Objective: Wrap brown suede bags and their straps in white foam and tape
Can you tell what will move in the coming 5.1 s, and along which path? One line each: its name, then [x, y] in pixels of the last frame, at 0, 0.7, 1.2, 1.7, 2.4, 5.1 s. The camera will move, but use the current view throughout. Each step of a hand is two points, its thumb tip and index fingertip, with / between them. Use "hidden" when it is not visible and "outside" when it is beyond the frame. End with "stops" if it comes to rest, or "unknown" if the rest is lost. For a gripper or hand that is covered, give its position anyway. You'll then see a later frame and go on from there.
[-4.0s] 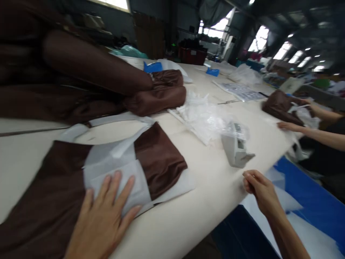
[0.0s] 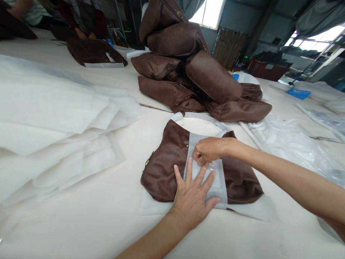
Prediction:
brown suede bag: [199, 169] [199, 169] [199, 169] [197, 167] [196, 170] outside
long white foam sheet: [206, 173] [204, 171] [206, 172] [206, 172] [200, 175] outside
left hand: [218, 200]/[214, 174] [214, 199]/[215, 174] [200, 173]/[205, 155] [171, 135]/[162, 128] [170, 140]/[171, 146] [206, 149]/[198, 148]
right hand: [203, 163]/[206, 166] [212, 140]/[208, 137] [219, 169]/[217, 148] [245, 159]/[248, 154] [251, 166]/[239, 161] outside

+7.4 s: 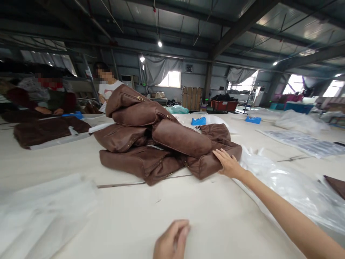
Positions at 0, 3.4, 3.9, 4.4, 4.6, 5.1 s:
brown suede bag: [215, 160] hidden outside outside outside outside

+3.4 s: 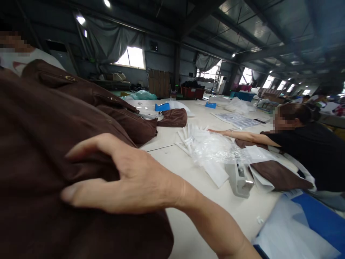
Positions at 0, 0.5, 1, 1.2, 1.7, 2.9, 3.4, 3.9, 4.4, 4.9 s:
brown suede bag: hidden [101, 231] [122, 239] [152, 241] [151, 240] [149, 236] outside outside [101, 231] [104, 222]

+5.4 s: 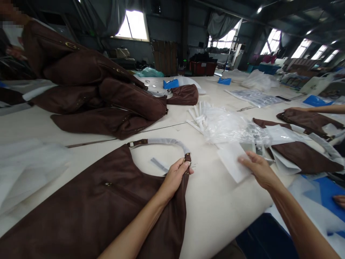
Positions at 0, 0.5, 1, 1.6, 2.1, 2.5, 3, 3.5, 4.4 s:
brown suede bag: [108, 212] [118, 206] [127, 200] [116, 213] [117, 226] [117, 231] [121, 225] [125, 212] [133, 189]
small white foam piece: [235, 160] [199, 166] [196, 162] [187, 152] [186, 161] [187, 161] [190, 164] [182, 162] [183, 163]
left hand: [189, 162]/[190, 169] [190, 162]/[192, 162] [191, 163]/[193, 159] [184, 166]/[186, 166] [180, 149]/[180, 155] [189, 160]/[185, 155] [195, 165]/[190, 159] [190, 166]/[188, 161] [185, 158]/[188, 159]
right hand: [237, 157]/[238, 158] [196, 158]/[193, 155] [193, 157]/[191, 160] [189, 155]/[189, 153] [190, 156]/[188, 153] [191, 159]/[188, 158] [201, 157]/[193, 160] [192, 161]/[187, 164] [186, 160]/[184, 167]

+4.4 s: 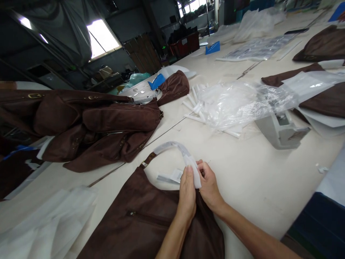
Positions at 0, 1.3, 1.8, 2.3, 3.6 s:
brown suede bag: [146, 227] [203, 196] [210, 182] [209, 191] [154, 216]
small white foam piece: [193, 171] [198, 169] [198, 166] [208, 166] [210, 171]
left hand: [191, 166]/[198, 163] [202, 173]/[200, 174] unknown
right hand: [194, 168]/[195, 174] [199, 176]/[202, 172] [201, 194]/[202, 179] [340, 133]/[327, 130] [298, 147]/[310, 152]

